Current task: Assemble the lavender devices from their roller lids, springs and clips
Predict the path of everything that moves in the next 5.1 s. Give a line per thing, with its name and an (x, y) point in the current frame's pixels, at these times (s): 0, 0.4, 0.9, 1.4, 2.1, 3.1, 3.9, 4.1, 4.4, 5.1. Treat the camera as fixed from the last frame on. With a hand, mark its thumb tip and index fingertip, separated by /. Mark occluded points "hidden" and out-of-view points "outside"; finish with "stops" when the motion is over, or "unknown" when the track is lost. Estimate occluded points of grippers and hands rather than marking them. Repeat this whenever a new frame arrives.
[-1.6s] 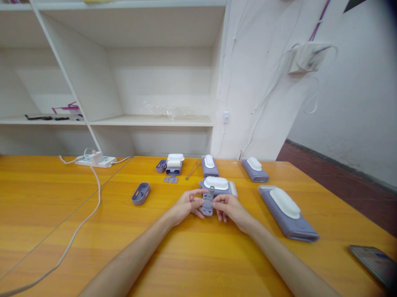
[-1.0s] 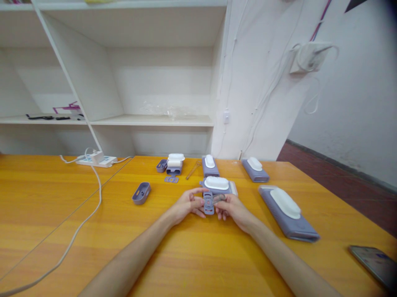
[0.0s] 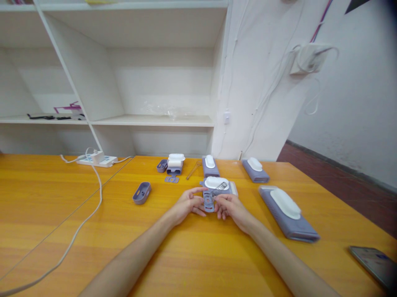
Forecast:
metal coil spring: (218, 190) (212, 184) (214, 184) (217, 186) (214, 185) (226, 198) (213, 186) (217, 204) (206, 193) (200, 187)
left hand: (205, 201)/(207, 189) (204, 196)/(204, 187) (204, 193)/(200, 187) (206, 194)/(205, 193) (204, 194)/(204, 187) (202, 191)/(198, 190) (202, 192)/(199, 185) (202, 192)/(200, 185) (203, 193)/(202, 188) (195, 184)/(196, 181)
right hand: (215, 197)/(213, 204) (211, 201)/(209, 194) (214, 197)/(214, 192) (214, 197)/(213, 192) (214, 198)/(212, 195) (213, 203)/(210, 195) (208, 206)/(208, 199) (208, 206)/(208, 199) (210, 204)/(211, 197) (216, 196)/(217, 202)

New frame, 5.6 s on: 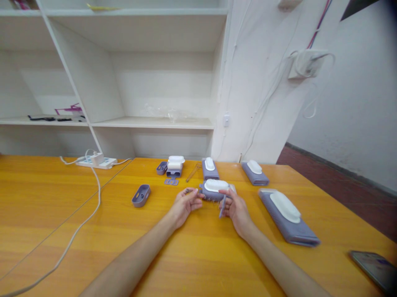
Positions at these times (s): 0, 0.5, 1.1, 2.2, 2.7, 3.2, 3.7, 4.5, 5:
flat lavender spring plate: (223, 206) (243, 202) (243, 200) (243, 200) (253, 196) (244, 181) (252, 203) (252, 195) (249, 203)
metal coil spring: (203, 197) (224, 205) (225, 202) (224, 201) (236, 198) (228, 196) (232, 201) (234, 199) (230, 204)
lavender oval end cap: (141, 196) (141, 196) (141, 196) (162, 196) (198, 200) (199, 203) (198, 206) (192, 201) (200, 202)
left hand: (197, 190)/(196, 191) (213, 205)/(209, 205) (182, 190)/(176, 181) (181, 194)/(182, 188) (207, 214)/(213, 203) (208, 208)/(198, 197) (199, 193)/(198, 186) (190, 187)/(193, 190) (198, 192)/(198, 189)
right hand: (230, 191)/(221, 192) (215, 201)/(210, 195) (218, 197)/(214, 200) (218, 197)/(214, 200) (222, 196)/(222, 197) (220, 196)/(220, 197) (217, 200)/(218, 197) (218, 198)/(219, 199) (213, 203)/(213, 200)

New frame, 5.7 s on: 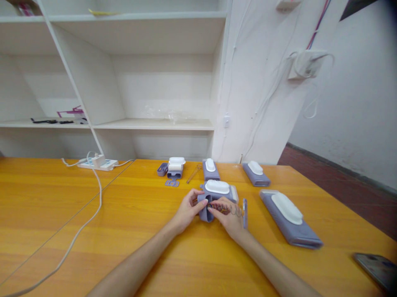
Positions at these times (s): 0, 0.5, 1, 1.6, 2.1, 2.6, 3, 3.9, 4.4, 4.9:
flat lavender spring plate: (245, 214) (244, 217) (241, 217) (232, 202) (203, 208) (200, 185) (202, 186) (205, 185) hidden hidden
metal coil spring: (226, 209) (226, 211) (225, 212) (215, 200) (191, 198) (188, 185) (188, 186) (192, 186) (192, 189) (189, 190)
lavender oval end cap: (206, 208) (205, 210) (206, 212) (197, 199) (177, 190) (173, 188) (174, 188) (179, 192) (179, 192) (176, 189)
left hand: (206, 201)/(206, 196) (207, 202)/(205, 197) (208, 203)/(206, 199) (194, 188)/(196, 189) (175, 179)/(175, 180) (169, 178)/(169, 180) (169, 179)/(171, 181) (178, 180)/(178, 183) (177, 180)/(178, 182) (174, 178)/(174, 178)
right hand: (210, 208)/(210, 206) (210, 210)/(208, 207) (210, 211)/(207, 213) (213, 206)/(212, 200) (236, 195)/(235, 182) (224, 201)/(229, 183) (231, 198)/(235, 183) (231, 198)/(235, 183) (228, 197)/(231, 183) (225, 200)/(228, 183)

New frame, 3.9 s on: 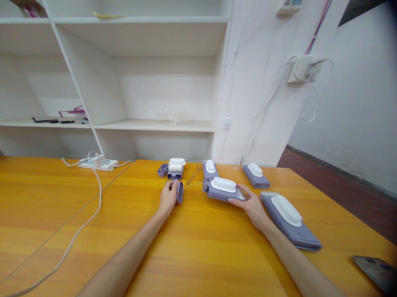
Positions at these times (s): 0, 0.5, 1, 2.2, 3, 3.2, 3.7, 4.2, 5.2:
metal coil spring: (193, 186) (192, 189) (189, 191) (191, 186) (191, 194) (193, 195) (194, 197) (195, 198) hidden
lavender oval end cap: (179, 192) (180, 193) (177, 189) (177, 191) (181, 194) (185, 195) (187, 198) (189, 198) (190, 194)
lavender device body with white brush and roller lid: (225, 191) (221, 189) (219, 192) (224, 187) (216, 196) (216, 195) (210, 199) (217, 199) (213, 196)
left hand: (179, 181)/(179, 183) (178, 181)/(179, 183) (175, 179)/(175, 179) (178, 180)/(176, 180) (181, 182)/(181, 182) (187, 185)/(186, 184) (189, 185)/(189, 188) (190, 186)/(189, 187) (188, 188)/(186, 185)
right hand: (232, 199)/(235, 185) (228, 198)/(231, 184) (225, 201)/(229, 184) (231, 197)/(234, 183) (223, 205)/(225, 187) (223, 204)/(226, 187) (224, 198)/(225, 186) (229, 194)/(228, 189) (224, 199)/(225, 186)

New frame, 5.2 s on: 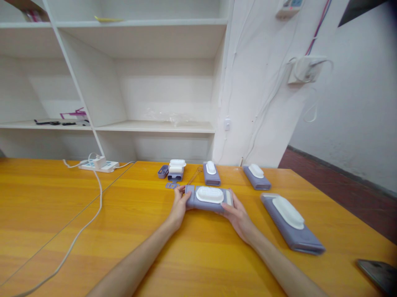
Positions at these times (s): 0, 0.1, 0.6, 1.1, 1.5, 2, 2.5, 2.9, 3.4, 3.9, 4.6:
lavender oval end cap: (190, 196) (188, 195) (190, 194) (190, 192) (191, 192) (199, 208) (184, 244) (158, 232) (164, 228) stops
lavender device body with white brush and roller lid: (213, 199) (211, 198) (213, 195) (212, 194) (211, 196) (216, 202) (198, 217) (167, 208) (172, 203) stops
white roller with clear lid: (176, 169) (176, 169) (176, 169) (176, 169) (176, 169) (176, 169) (176, 169) (176, 169) (176, 169) (183, 170) (224, 208)
left hand: (188, 190)/(186, 187) (189, 189)/(187, 186) (203, 204)/(189, 183) (202, 202)/(189, 183) (203, 205)/(190, 184) (212, 216)/(205, 189) (196, 225)/(194, 195) (174, 207)/(163, 188) (185, 169)/(174, 163) (188, 172)/(182, 165) (199, 183)/(199, 172)
right hand: (225, 202)/(225, 188) (221, 206)/(223, 189) (221, 203)/(228, 187) (221, 207)/(227, 187) (223, 205)/(227, 188) (230, 197)/(229, 188) (216, 207)/(212, 205) (216, 208)/(212, 207) (216, 208)/(212, 208) (218, 207)/(214, 201) (221, 207)/(218, 200)

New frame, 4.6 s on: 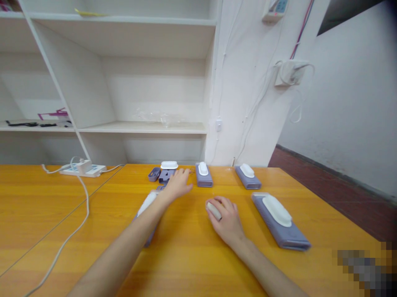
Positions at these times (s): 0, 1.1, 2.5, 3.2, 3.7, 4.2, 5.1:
white roller with clear lid: (214, 211) hidden (230, 204) stops
hollow lavender device body with slots: (167, 175) (171, 173) (199, 214) (198, 215) (204, 223) (193, 215) (194, 214)
white oval brush: (169, 165) (172, 165) (206, 202) (209, 199) (213, 198) (205, 205) (200, 206)
left hand: (190, 185)/(190, 174) (175, 178)/(166, 168) (203, 223)/(194, 210) (207, 230)/(197, 212) (213, 247)/(209, 218) (208, 233)/(197, 209) (205, 228)/(194, 198)
right hand: (212, 210)/(208, 203) (224, 203)/(224, 194) (209, 211)/(206, 199) (213, 206)/(212, 196) (217, 201)/(216, 196) (207, 211)/(207, 200) (204, 210)/(200, 200)

